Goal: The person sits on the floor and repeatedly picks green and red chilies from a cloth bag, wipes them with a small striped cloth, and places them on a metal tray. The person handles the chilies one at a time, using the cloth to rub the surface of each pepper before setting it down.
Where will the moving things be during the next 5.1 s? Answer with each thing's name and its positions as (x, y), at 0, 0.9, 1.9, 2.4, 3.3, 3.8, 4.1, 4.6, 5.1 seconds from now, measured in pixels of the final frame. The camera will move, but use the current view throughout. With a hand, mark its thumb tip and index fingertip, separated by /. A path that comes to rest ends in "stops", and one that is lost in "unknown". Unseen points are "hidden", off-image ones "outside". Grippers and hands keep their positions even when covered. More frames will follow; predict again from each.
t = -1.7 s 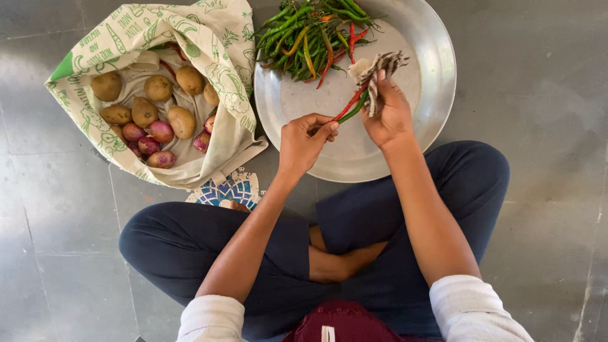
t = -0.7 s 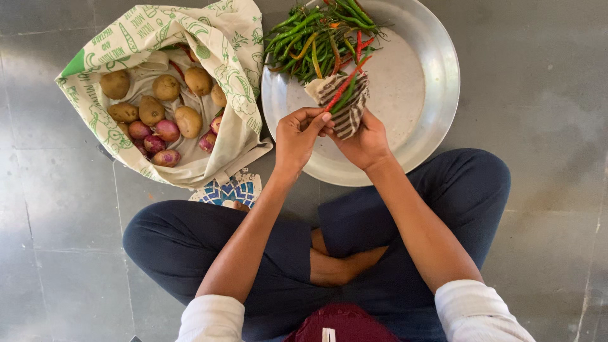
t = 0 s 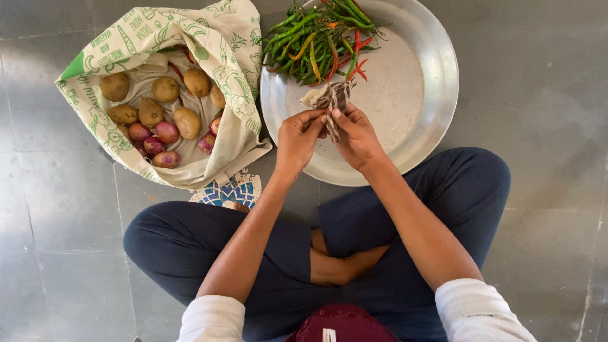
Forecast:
small striped cloth: (332, 103) (345, 94) (409, 67) (476, 55) (521, 51) (529, 49) (529, 49) (521, 50) (493, 59)
pair of slender red and green chilies: (350, 79) (350, 94) (350, 101) (358, 105) hidden hidden hidden hidden hidden
left hand: (324, 115)/(330, 110) (327, 120)/(331, 119) (323, 124)/(326, 122) (327, 126)/(329, 122) outside outside outside (395, 13)/(407, 8) (304, 115)/(315, 106)
right hand: (335, 109)/(328, 108) (352, 94)/(342, 97) (419, 66)/(411, 60) (488, 56)/(477, 47) (539, 55)/(523, 45) (546, 55)/(532, 47) (547, 55)/(532, 46) (534, 59)/(520, 48) (512, 60)/(497, 49)

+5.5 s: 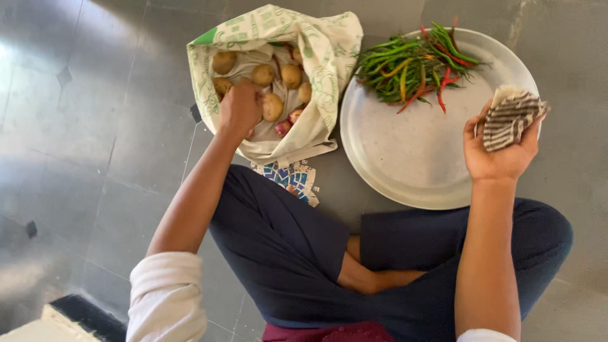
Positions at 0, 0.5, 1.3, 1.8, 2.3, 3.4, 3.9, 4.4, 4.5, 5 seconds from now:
small striped cloth: (511, 117) (487, 145) (480, 143) (463, 140) (465, 134) (464, 133) (451, 132) (429, 133) (427, 136) (417, 131)
pair of red and green chilies: hidden hidden hidden hidden (269, 39) (268, 101) (355, 81) (381, 120) (382, 117) (373, 130)
left hand: (260, 97)/(262, 93) (268, 60)/(270, 61) (268, 51)/(269, 53) (320, 63)/(323, 57) (273, 44)/(281, 45) (256, 89)/(256, 90) (369, 92)/(372, 90) (396, 117)/(405, 121) (394, 115)/(405, 121) (400, 124)/(399, 125)
right hand: (542, 115)/(514, 97) (514, 142)/(491, 121) (506, 138)/(485, 123) (490, 135)/(471, 123) (490, 130)/(469, 119) (490, 128)/(469, 116) (475, 128)/(454, 119) (439, 128)/(429, 127) (437, 129)/(427, 129) (409, 138)/(412, 130)

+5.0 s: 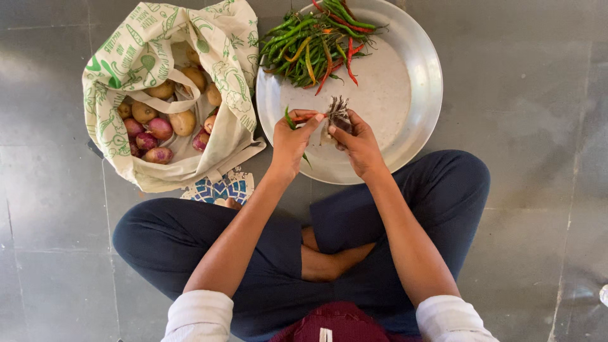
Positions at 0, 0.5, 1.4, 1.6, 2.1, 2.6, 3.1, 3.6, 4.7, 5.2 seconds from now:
small striped cloth: (338, 118) (358, 116) (322, 135) (316, 141) (323, 144) (349, 118) (345, 124) (341, 125) (344, 116) (341, 105)
pair of red and green chilies: (295, 126) (298, 130) (319, 116) (313, 113) (306, 109) (324, 112) (339, 116) (341, 111) (339, 101) (325, 91)
left hand: (320, 116)/(319, 117) (305, 115)/(302, 104) (313, 124)/(323, 123) (309, 117)/(317, 118) (307, 113)/(314, 115) (324, 122)/(329, 125) (332, 135)/(329, 125) (324, 128)/(327, 117) (322, 123)/(324, 115) (312, 118)/(312, 108)
right hand: (332, 128)/(334, 118) (357, 111)/(352, 113) (327, 136)/(324, 128) (327, 143)/(319, 134) (332, 147)/(327, 137) (354, 111)/(349, 109) (343, 115)/(339, 116) (346, 112)/(341, 113) (365, 111)/(348, 107) (343, 128)/(353, 92)

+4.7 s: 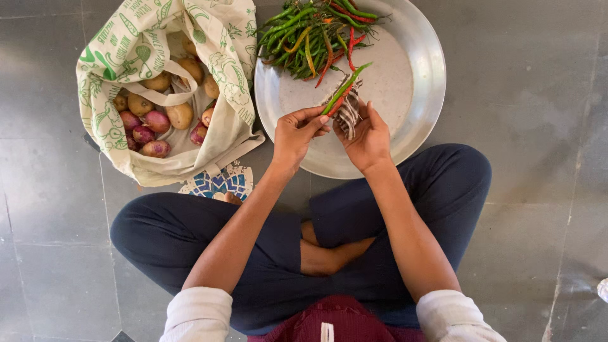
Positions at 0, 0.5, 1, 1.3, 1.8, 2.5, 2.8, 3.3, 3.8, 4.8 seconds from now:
small striped cloth: (347, 108) (344, 97) (344, 106) (341, 109) (329, 113) (349, 99) (370, 91) (351, 111) (330, 111) (354, 95)
pair of red and green chilies: (342, 93) (328, 82) (344, 96) (340, 96) (339, 95) (342, 118) (348, 116) (350, 93) (345, 98) (335, 117)
left hand: (325, 116)/(326, 108) (314, 110)/(314, 100) (326, 119)/(326, 110) (324, 118)/(321, 108) (321, 122)/(320, 111) (332, 134)/(327, 123) (331, 137)/(327, 125) (329, 121)/(325, 111) (322, 121)/(321, 113) (316, 134)/(318, 125)
right hand: (369, 104)/(351, 99) (346, 121)/(357, 84) (374, 101)/(341, 100) (367, 108)/(336, 104) (333, 119)/(325, 113) (363, 100)/(354, 97) (384, 93)/(372, 89) (361, 110)/(347, 104) (335, 114)/(331, 110) (366, 95)/(357, 91)

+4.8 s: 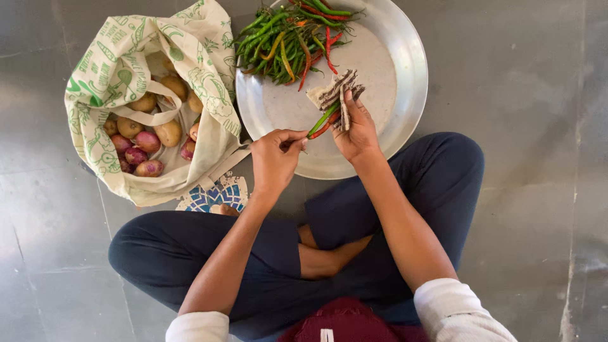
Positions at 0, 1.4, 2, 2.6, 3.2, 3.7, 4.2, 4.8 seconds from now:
small striped cloth: (338, 95) (441, 56) (450, 57) (446, 55) (442, 68) (425, 78) (415, 82) (406, 86)
pair of red and green chilies: (326, 119) hidden hidden hidden (367, 8) stops
green-printed cloth bag: (154, 105) (154, 105) (154, 105) (154, 105) (154, 105) (161, 87) (166, 88) (158, 90)
left hand: (303, 139)/(304, 130) outside outside (396, 0)/outside (240, 119)/(242, 105) (157, 120)/(150, 118) (134, 100)/(85, 49) (165, 58)/(157, 55)
right hand: (351, 93)/(342, 91) (459, 60)/(448, 52) (468, 61)/(457, 51) (464, 60)/(453, 51) (455, 72)/(442, 59) (452, 84)/(425, 68) (445, 84)/(414, 72) (438, 81)/(409, 69)

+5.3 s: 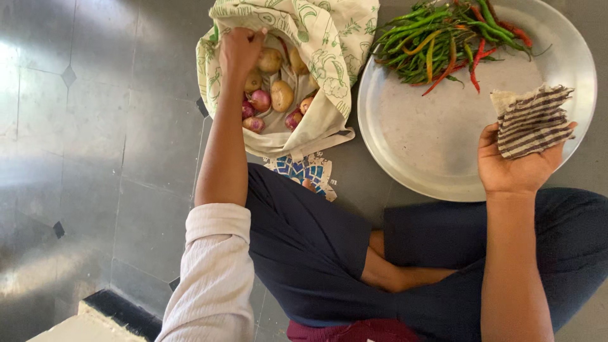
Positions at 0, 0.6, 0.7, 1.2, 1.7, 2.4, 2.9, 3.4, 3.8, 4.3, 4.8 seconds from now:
small striped cloth: (532, 120) (530, 120) (530, 123) (522, 126) (524, 127) (523, 126) (524, 124) (524, 125) (521, 128) (518, 128) (517, 124)
left hand: (261, 37)/(257, 47) (231, 47)/(218, 43) (239, 40)/(237, 45) (278, 67)/(282, 47) (270, 56)/(279, 49) (271, 57)/(270, 60) (275, 67)/(274, 68) (291, 50)/(284, 46) (359, 67)/(361, 45) (341, 25)/(345, 13) outside
right hand: (570, 126)/(536, 110) (567, 126)/(532, 112) (568, 128)/(532, 113) (561, 128)/(527, 111) (566, 127)/(529, 112) (566, 126)/(532, 109) (567, 124)/(530, 111) (566, 124)/(531, 107) (564, 126)/(530, 114) (560, 127)/(527, 109) (555, 125)/(523, 109)

